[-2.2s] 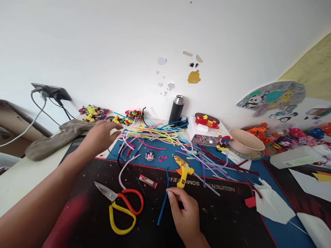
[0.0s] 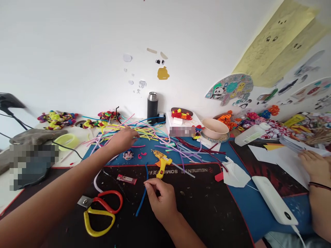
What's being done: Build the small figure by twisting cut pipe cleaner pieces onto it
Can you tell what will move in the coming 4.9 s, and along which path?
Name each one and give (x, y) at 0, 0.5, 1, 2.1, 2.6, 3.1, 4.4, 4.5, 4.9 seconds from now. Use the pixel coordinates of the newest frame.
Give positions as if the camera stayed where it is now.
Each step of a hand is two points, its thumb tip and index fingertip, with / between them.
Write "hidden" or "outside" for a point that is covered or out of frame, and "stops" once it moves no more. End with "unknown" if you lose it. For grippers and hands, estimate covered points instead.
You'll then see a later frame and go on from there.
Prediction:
long yellow pipe cleaner: hidden hidden hidden hidden (138, 129) (113, 116) (93, 150) stops
short magenta pipe cleaner: (136, 147) (136, 147) (136, 147) (136, 147) (136, 147) (136, 147) (150, 157) stops
blue pipe cleaner: (145, 191) (148, 190) (148, 191) (148, 192) (147, 192) (146, 192) (120, 193) stops
left hand: (136, 139)/(138, 139) (142, 137)/(143, 139) (143, 133)/(143, 136) (142, 133)/(142, 135) (139, 135)/(140, 136) (112, 106)/(110, 106) (89, 139)/(85, 140) stops
right hand: (147, 183)/(143, 186) (145, 185)/(141, 187) (144, 186)/(140, 189) (142, 188)/(138, 190) (141, 188)/(138, 191) (144, 186)/(139, 189) (153, 160)/(150, 161) stops

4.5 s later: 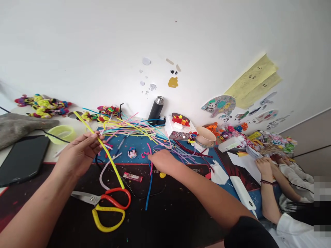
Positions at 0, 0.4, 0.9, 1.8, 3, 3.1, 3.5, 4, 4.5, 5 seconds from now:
long yellow pipe cleaner: (103, 145) (105, 147) (106, 148) (107, 150) (109, 152) (110, 153) (107, 152) (108, 152) (110, 153) (112, 155)
short magenta pipe cleaner: (151, 156) (152, 156) (150, 160) (153, 151) (137, 140) (133, 141) (126, 148) (123, 144) (143, 125) (148, 122)
left hand: (100, 135)/(96, 135) (103, 136)/(99, 136) (104, 137)/(99, 137) (108, 138)/(102, 138) (109, 138)/(103, 139) (110, 139)/(105, 139) (109, 139)/(103, 139) (109, 138)/(103, 139) (110, 139)/(105, 141) (111, 140)/(107, 141)
right hand: (155, 160)/(152, 161) (155, 159)/(151, 159) (150, 146)/(149, 146) (151, 155)/(149, 155) (137, 137)/(138, 139) (136, 142)/(136, 143) (142, 145)/(141, 145) (137, 145)/(136, 146) (149, 130)/(148, 130) (151, 130)/(150, 130)

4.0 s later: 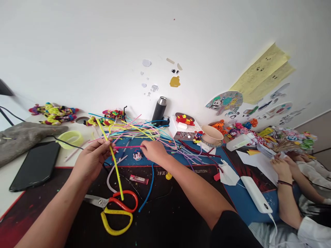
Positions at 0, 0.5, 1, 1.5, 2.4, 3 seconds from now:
long yellow pipe cleaner: (113, 156) (115, 156) (117, 158) (118, 159) (121, 155) (117, 146)
short magenta pipe cleaner: (127, 147) (147, 127) (152, 123) (147, 124) (138, 130) (138, 130)
right hand: (142, 147)/(141, 148) (153, 132)/(152, 132) (155, 131)/(154, 131) (156, 131)/(154, 132) (145, 144)/(143, 145) (138, 158)/(137, 153)

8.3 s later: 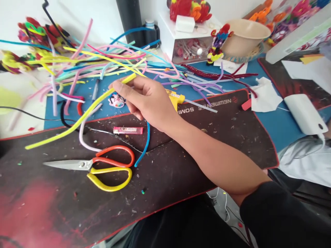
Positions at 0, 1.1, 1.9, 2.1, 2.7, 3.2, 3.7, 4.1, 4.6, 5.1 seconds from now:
long yellow pipe cleaner: (87, 115) (76, 117) (75, 111) (84, 101) (62, 123) (23, 117) (32, 118) (33, 117) (39, 126) (46, 126)
red lighter: (128, 130) (128, 130) (128, 130) (128, 130) (128, 130) (128, 130) (124, 131) (112, 121) (112, 115) (97, 116)
right hand: (104, 75)/(118, 95) (104, 82)/(114, 101) (105, 75)/(115, 97) (106, 69)/(119, 92) (107, 71)/(121, 94) (106, 110)/(112, 114) (121, 136)/(128, 130) (114, 130)/(122, 127) (109, 128)/(117, 121) (83, 101)/(107, 129)

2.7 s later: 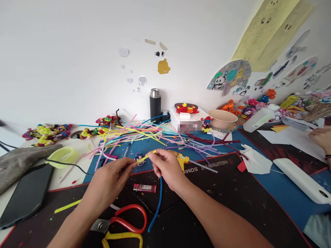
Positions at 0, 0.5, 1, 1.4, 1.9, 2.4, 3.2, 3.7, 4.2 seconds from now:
long yellow pipe cleaner: (111, 180) (90, 176) (92, 176) (94, 175) (106, 184) (101, 183) (101, 182) (102, 182) (105, 182)
red lighter: (145, 187) (145, 187) (141, 188) (138, 180) (138, 174) (137, 177) (139, 172) (142, 174) (145, 171)
left hand: (136, 163)/(137, 166) (116, 152)/(116, 156) (118, 153)/(119, 156) (121, 154)/(120, 159) (139, 166)/(136, 173) (132, 159)/(129, 166) (134, 160)/(131, 166) (136, 162)/(131, 167) (137, 165)/(134, 172)
right hand: (146, 151)/(147, 159) (136, 170)/(137, 173) (137, 193)/(142, 187) (136, 187)/(141, 184) (132, 185)/(138, 178) (134, 168)/(133, 186) (137, 164)/(139, 175) (138, 163)/(145, 177) (135, 166)/(149, 176)

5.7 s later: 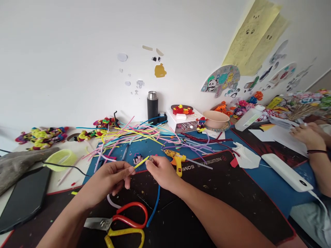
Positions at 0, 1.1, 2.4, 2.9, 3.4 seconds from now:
long yellow pipe cleaner: (111, 179) (98, 178) (115, 177) stops
left hand: (141, 169)/(131, 180) (133, 164)/(132, 165) (140, 168)/(131, 177) (140, 170)/(129, 179) (141, 170)/(133, 178)

